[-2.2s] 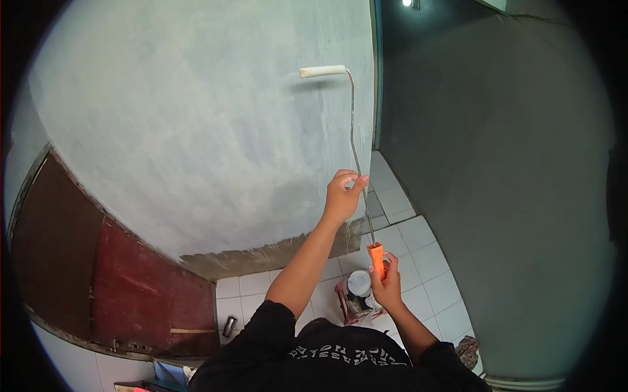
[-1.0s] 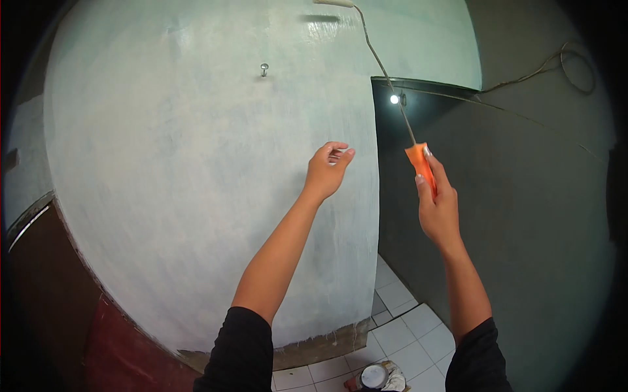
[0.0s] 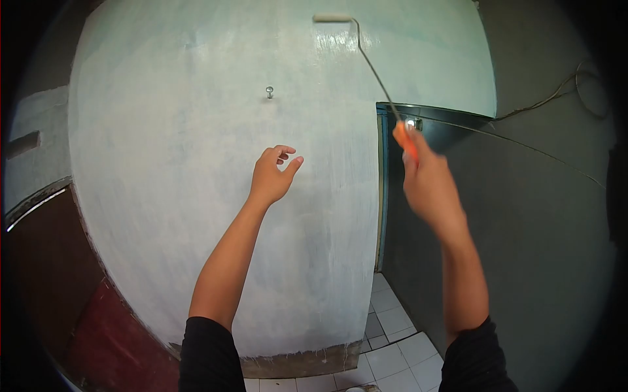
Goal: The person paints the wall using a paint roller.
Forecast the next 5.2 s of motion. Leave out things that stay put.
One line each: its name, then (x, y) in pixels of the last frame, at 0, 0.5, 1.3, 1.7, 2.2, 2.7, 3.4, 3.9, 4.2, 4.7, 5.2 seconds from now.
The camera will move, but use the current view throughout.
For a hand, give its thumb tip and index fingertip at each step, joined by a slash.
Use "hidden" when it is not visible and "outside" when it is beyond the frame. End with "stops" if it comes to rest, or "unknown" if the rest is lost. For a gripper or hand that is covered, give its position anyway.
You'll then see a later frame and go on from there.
paint roller with orange handle: (376, 74) (345, 5) outside (342, 103) (344, 54) (357, 64) (364, 214) (352, 46) (365, 139) (373, 189) (380, 119)
left hand: (300, 158)/(292, 152) (263, 178)/(258, 172) (242, 204)/(238, 200) (290, 175)/(288, 174) (350, 58)/(350, 75) (366, 68)/(365, 77) (374, 239)/(369, 247) (364, 59)/(362, 65) (376, 157)/(371, 164) (383, 209)/(372, 219) (331, 98)/(323, 90)
right hand: (410, 155)/(411, 127) (380, 61)/(376, 44) (360, 39)/(355, 24) (357, 197)/(365, 165) (368, 132)/(373, 100) (384, 143)/(385, 111) (375, 318)/(383, 294) (378, 130)/(383, 96) (387, 246)/(388, 211) (385, 290)/(394, 262) (401, 211)/(407, 179)

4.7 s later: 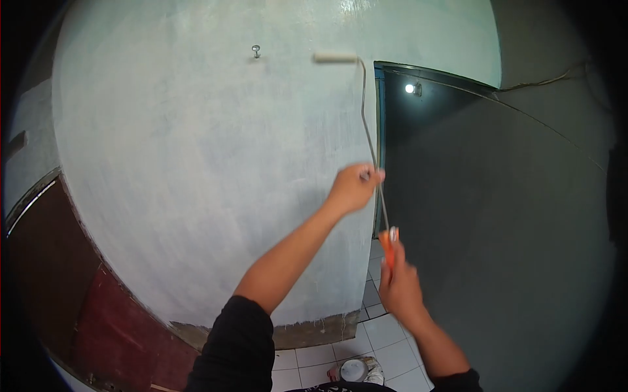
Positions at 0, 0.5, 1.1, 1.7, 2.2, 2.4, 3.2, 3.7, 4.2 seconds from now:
paint roller with orange handle: (372, 152) (380, 73) (376, 99) outside (378, 62) outside (373, 38) outside (380, 104)
left hand: (383, 174)/(371, 185) (324, 54)/(315, 46) (260, 50)/(258, 45) stops
right hand: (385, 264)/(395, 234) (403, 177)/(411, 142) (391, 205)/(402, 175) (387, 15)/outside (406, 159)/(414, 128) (402, 67)/(404, 41) (401, 124)/(409, 95) (379, 30)/(384, 11) (390, 205)/(403, 176)

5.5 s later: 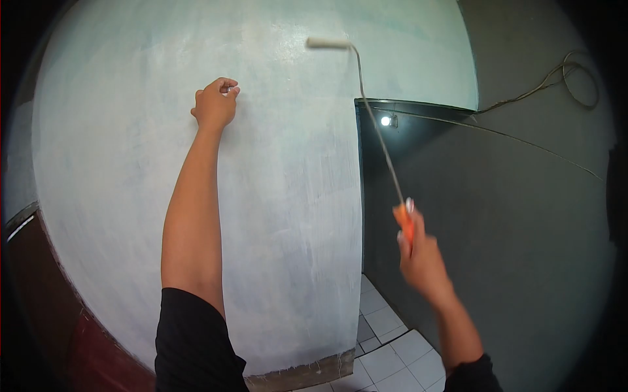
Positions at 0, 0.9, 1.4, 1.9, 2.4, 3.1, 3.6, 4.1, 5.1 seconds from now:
paint roller with orange handle: (378, 131) (368, 199) (370, 84) (371, 223) (372, 81) outside (386, 157) (387, 87) (382, 158)
right hand: (403, 235)/(411, 204) (376, 302)/(389, 276) (391, 182)/(400, 151) (385, 323)/(396, 300) (394, 177)/(404, 143) (369, 16)/outside (403, 258)/(413, 229) (411, 183)/(420, 150) (399, 264)/(409, 234)

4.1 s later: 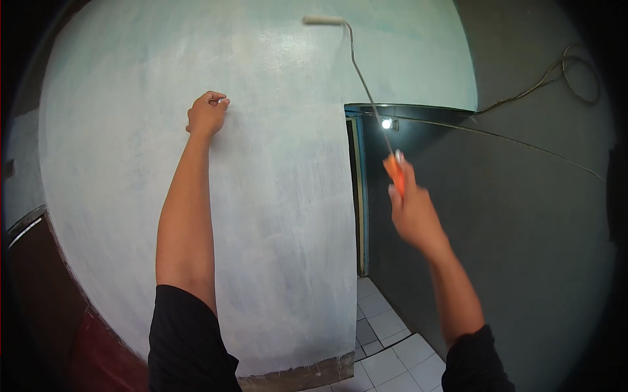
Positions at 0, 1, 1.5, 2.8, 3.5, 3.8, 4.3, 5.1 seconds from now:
paint roller with orange handle: (367, 92) (367, 164) (358, 66) (373, 171) (341, 4) outside (383, 167) (340, 0)
right hand: (394, 189)/(403, 156) (384, 270)/(395, 240) (381, 153)/(389, 121) (388, 277)/(399, 249) (362, 59)/(365, 35) (368, 40)/(369, 20) (404, 269)/(412, 241) (370, 51)/(370, 34)

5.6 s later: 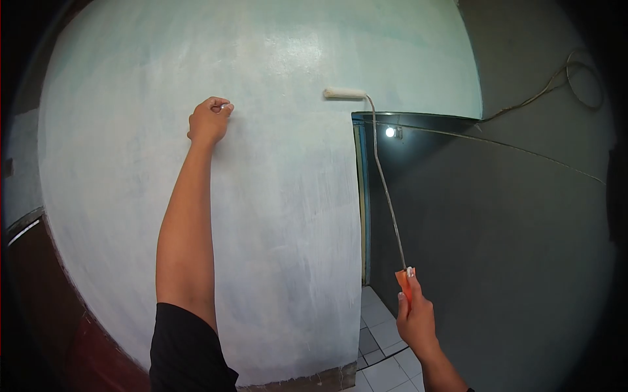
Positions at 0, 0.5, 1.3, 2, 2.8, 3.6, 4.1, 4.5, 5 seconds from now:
paint roller with orange handle: (387, 192) (379, 70) (389, 180) (399, 120) (399, 188) (407, 182) (414, 135) (414, 191) (415, 141)
left hand: (229, 108)/(226, 107) (229, 108)/(226, 107) (228, 107)/(226, 105) (330, 118)/(314, 109) (407, 194)/(404, 200) (413, 191)/(405, 196) (414, 134)/(403, 145) (421, 202)/(415, 209) (416, 142)/(408, 151)
right hand: (403, 296)/(412, 268) (409, 151)/(413, 124) (402, 279)/(413, 253) (423, 219)/(426, 188) (427, 289)/(420, 276) (432, 283)/(421, 274) (446, 222)/(430, 219) (443, 283)/(430, 279) (446, 228)/(431, 228)

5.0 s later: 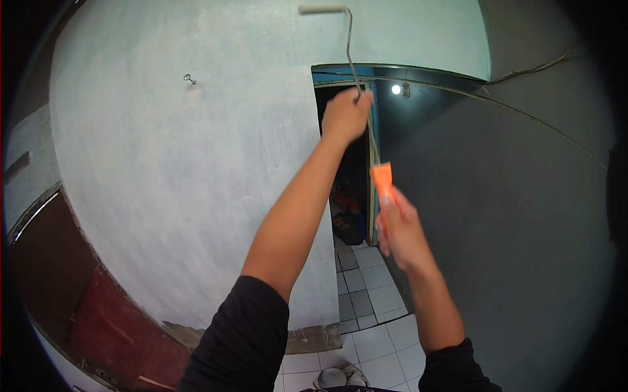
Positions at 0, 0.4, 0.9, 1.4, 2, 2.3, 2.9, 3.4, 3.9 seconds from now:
paint roller with orange handle: (359, 91) (363, 133) (361, 127) (368, 106) outside (351, 37) (360, 36) (376, 126) (360, 20)
left hand: (368, 93)/(365, 104) (374, 138)/(373, 150) (372, 139)/(374, 150) (383, 114)/(381, 131) (349, 26)/(349, 46) (371, 45)/(369, 59) (376, 44)/(373, 58) (392, 145)/(382, 156) (376, 28)/(371, 39)
right hand: (385, 194)/(373, 192) (384, 240)/(374, 235) (382, 237)/(373, 230) (395, 231)/(406, 206) (385, 77)/(385, 50) (385, 138)/(388, 106) (396, 131)/(398, 101) (403, 247)/(412, 212) (403, 109)/(402, 78)

